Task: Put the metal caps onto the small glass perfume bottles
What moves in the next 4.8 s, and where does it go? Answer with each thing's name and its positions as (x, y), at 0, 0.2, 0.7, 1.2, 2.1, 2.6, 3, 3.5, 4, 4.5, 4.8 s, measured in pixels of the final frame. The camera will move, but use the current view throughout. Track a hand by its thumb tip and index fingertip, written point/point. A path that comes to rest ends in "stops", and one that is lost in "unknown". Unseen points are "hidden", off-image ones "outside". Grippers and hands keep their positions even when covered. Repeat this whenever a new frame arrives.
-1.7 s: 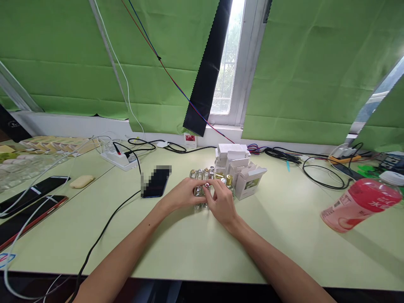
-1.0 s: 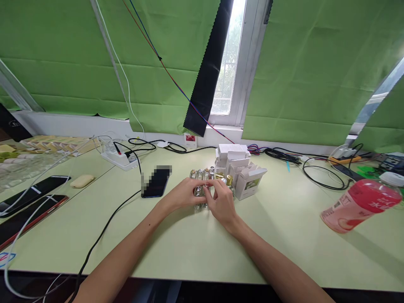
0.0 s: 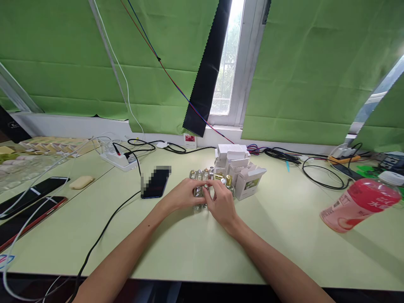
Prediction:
left hand: (206, 198)/(212, 188) (206, 198)/(213, 187) (206, 198)/(211, 189) (208, 198)/(210, 191) (208, 198)/(211, 190) (207, 198)/(208, 193) stops
right hand: (207, 188)/(204, 185) (207, 189)/(204, 184) (207, 189)/(205, 184) (207, 188)/(205, 185) (207, 188)/(204, 188) (206, 187)/(205, 192) stops

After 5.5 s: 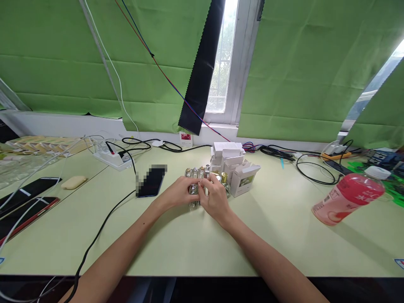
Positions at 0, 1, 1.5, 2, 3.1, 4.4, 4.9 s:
left hand: (199, 195)/(201, 193) (200, 195)/(207, 185) (201, 195)/(206, 186) (201, 195)/(206, 187) (201, 196)/(206, 187) (200, 193)/(206, 182) (201, 189)/(204, 180)
right hand: (202, 185)/(199, 191) (202, 185)/(199, 184) (202, 186)/(201, 180) (203, 186)/(201, 181) (202, 187)/(200, 181) (204, 184)/(205, 175) (205, 187)/(205, 189)

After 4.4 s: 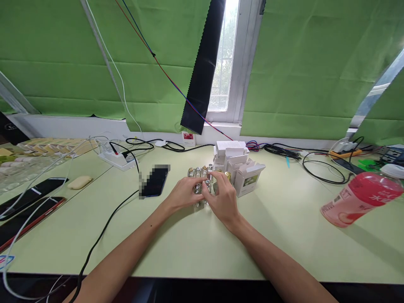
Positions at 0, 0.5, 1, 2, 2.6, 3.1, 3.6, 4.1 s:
left hand: (203, 193)/(209, 182) (205, 188)/(208, 179) (197, 173)/(202, 178) (200, 176)/(201, 177) stops
right hand: (207, 183)/(208, 174) (209, 186)/(209, 188) (194, 199)/(198, 210) (196, 197)/(200, 207) (204, 189)/(205, 197) (209, 183)/(210, 175) stops

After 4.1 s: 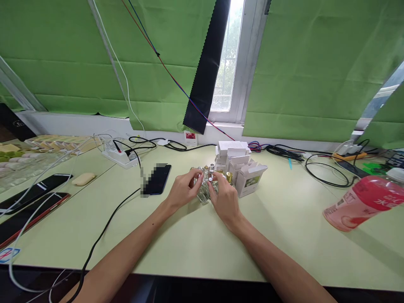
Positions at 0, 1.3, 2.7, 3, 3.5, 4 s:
left hand: (202, 178)/(203, 177) (202, 178)/(202, 177) (201, 178)/(199, 180) (200, 179)/(198, 181) (201, 182)/(200, 184) (202, 183)/(202, 185)
right hand: (211, 182)/(211, 176) (211, 182)/(211, 176) (206, 189)/(203, 186) (203, 190)/(202, 196) (202, 192)/(203, 201) (203, 193)/(205, 202)

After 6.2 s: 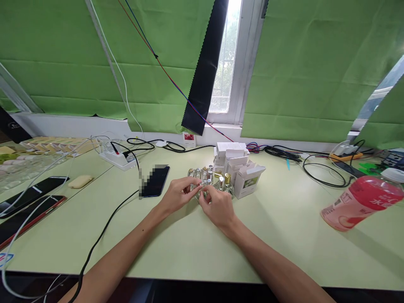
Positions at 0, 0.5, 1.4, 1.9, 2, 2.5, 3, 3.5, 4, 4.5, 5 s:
left hand: (201, 187)/(200, 186) (201, 185)/(201, 187) (200, 186)/(201, 187) (200, 186)/(201, 187) (200, 186)/(201, 187) (200, 186)/(201, 184) (200, 186)/(201, 183) (200, 188)/(202, 182) (198, 191)/(204, 181) stops
right hand: (203, 192)/(203, 195) (199, 195)/(201, 188) (199, 196)/(199, 188) (199, 197)/(199, 187) (199, 197)/(199, 188) (200, 197)/(199, 188) (200, 196)/(200, 188) (200, 196)/(200, 189) (200, 196)/(200, 188) (200, 197)/(200, 191) (201, 197)/(202, 197)

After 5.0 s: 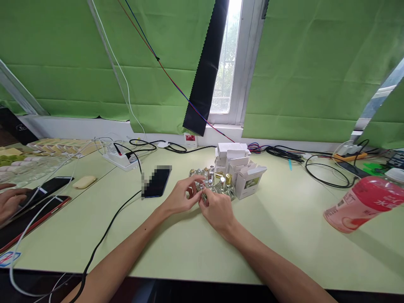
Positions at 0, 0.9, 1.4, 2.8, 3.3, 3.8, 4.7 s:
left hand: (202, 192)/(208, 180) (197, 173)/(196, 174) (213, 165)/(208, 164) unknown
right hand: (203, 197)/(203, 198) (202, 194)/(202, 196) (199, 197)/(200, 205) stops

